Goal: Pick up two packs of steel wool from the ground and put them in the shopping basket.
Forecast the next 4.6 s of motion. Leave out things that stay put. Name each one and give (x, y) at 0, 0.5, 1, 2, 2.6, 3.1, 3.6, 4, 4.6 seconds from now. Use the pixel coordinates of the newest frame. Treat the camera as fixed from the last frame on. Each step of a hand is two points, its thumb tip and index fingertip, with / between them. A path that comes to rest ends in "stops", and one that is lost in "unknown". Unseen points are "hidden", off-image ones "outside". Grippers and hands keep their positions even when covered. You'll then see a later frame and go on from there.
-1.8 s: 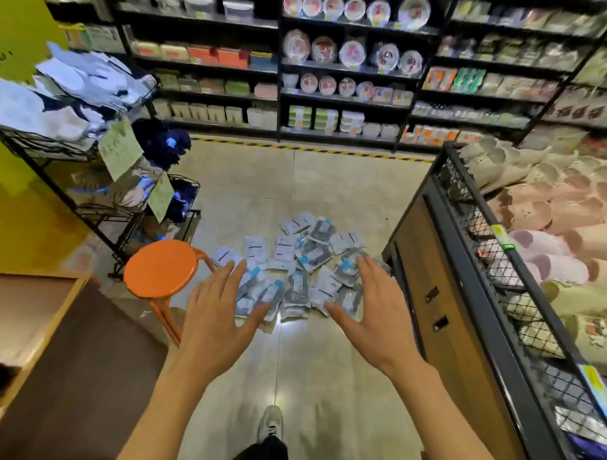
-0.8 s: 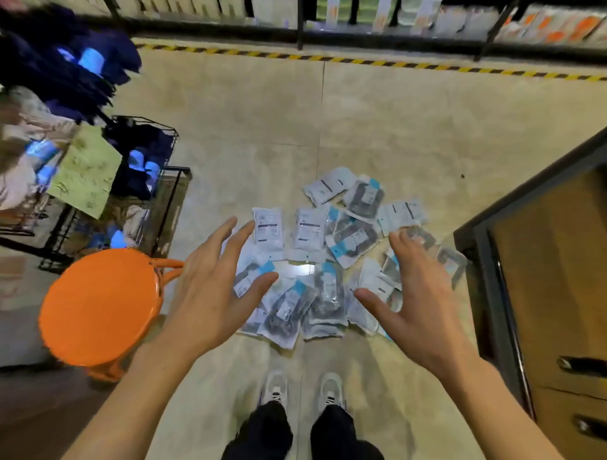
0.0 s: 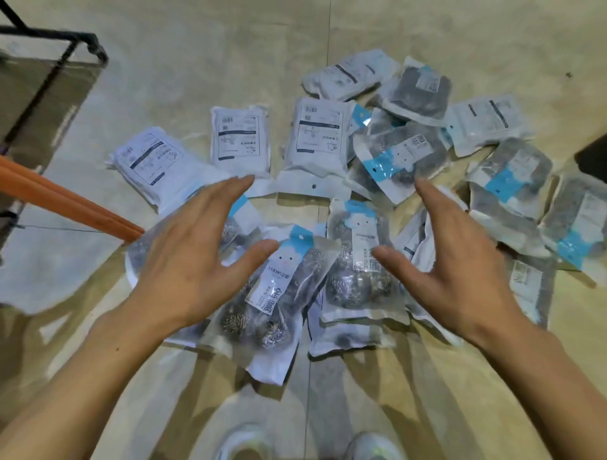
pack of steel wool scrubbers: (358, 261) (355, 260) (360, 263) (393, 262) (512, 197) hidden hidden hidden hidden
pack of steel wool scrubbers: (273, 298) (273, 298) (273, 298) (288, 299) (309, 148) hidden hidden hidden hidden
left hand: (271, 240)/(249, 180) (236, 257)/(220, 204) (238, 266)/(229, 235) (295, 293)/(291, 290) (300, 155)/(291, 111) unknown
right hand: (376, 243)/(417, 181) (351, 244)/(383, 237) (354, 245)/(376, 248) (408, 250)/(396, 234) (534, 185)/(504, 158) unknown

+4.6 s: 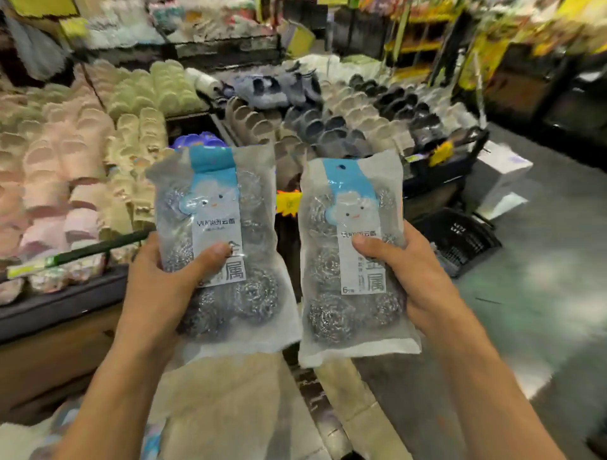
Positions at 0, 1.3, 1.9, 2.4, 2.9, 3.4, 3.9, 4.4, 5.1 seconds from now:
pack of steel wool scrubbers: (356, 258) outside (564, 121) (498, 185) (461, 235) (441, 257) (444, 252) stops
pack of steel wool scrubbers: (224, 252) (600, 132) (534, 122) (478, 189) (445, 237) (436, 243) (435, 249) (431, 259) (441, 251)
left hand: (226, 251)/(205, 227) (602, 131)/(587, 123) (530, 127)/(509, 127) (478, 190)/(464, 192) (447, 238)/(435, 239) (439, 244)/(427, 245) (437, 249)/(426, 249) (434, 253)/(416, 260) (433, 249)/(420, 247)
right hand: (354, 246)/(357, 221) outside (560, 122)/(551, 122) (498, 184)/(491, 182) (458, 233)/(457, 231) (438, 255)/(439, 254) (443, 245)/(443, 239) (451, 231)/(446, 219) (456, 229)/(448, 217)

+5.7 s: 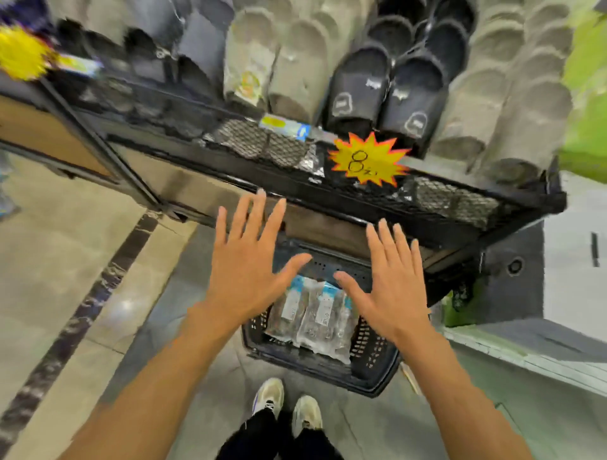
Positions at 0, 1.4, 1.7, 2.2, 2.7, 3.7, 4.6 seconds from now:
left hand: (306, 252)/(279, 202) outside outside outside outside outside outside
right hand: (338, 269)/(368, 226) outside outside outside outside outside outside

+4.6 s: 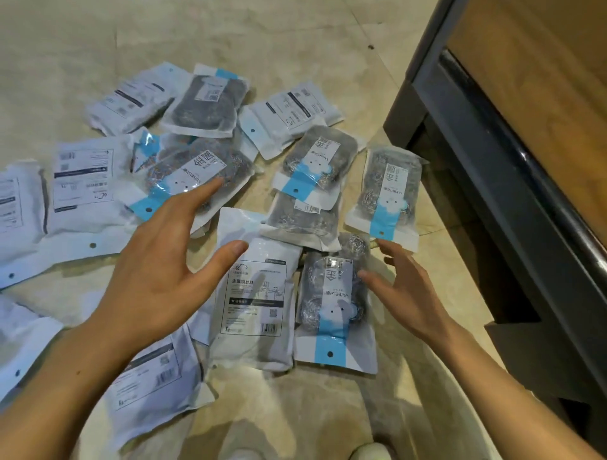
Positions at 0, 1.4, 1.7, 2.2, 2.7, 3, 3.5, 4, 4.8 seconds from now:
pack of steel wool scrubbers: (335, 302) (363, 273) (443, 173) (461, 173) (432, 179) (419, 178) (465, 129) hidden hidden
pack of steel wool scrubbers: (303, 218) (303, 218) (303, 218) (303, 218) (299, 211) (290, 210) (141, 159) hidden hidden
left hand: (239, 242)/(214, 183) (258, 227)/(234, 160) (264, 207)/(241, 150) (297, 181)/(265, 173) (300, 212)/(283, 200) (291, 223)/(272, 211) (151, 204)/(148, 189) unknown
right hand: (357, 270)/(370, 237) (365, 290)/(370, 251) (455, 188)/(433, 177) (471, 181)/(450, 173) (442, 185)/(434, 170) (421, 183)/(420, 170) (470, 126)/(458, 125) unknown

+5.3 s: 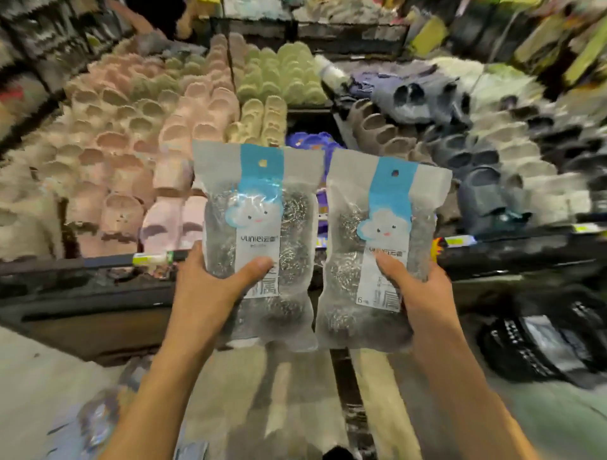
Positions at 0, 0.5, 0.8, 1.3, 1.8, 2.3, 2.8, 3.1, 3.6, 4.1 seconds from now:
pack of steel wool scrubbers: (379, 251) outside outside outside outside outside outside outside (584, 320) (555, 338)
pack of steel wool scrubbers: (260, 247) outside outside outside outside outside outside outside (570, 319) (555, 324)
left hand: (267, 265)/(242, 241) outside outside outside outside outside outside outside (583, 324)/(557, 322) (567, 330)/(543, 326)
right hand: (376, 257)/(383, 249) outside outside outside outside outside outside outside (591, 322)/(586, 318) (558, 334)/(563, 333)

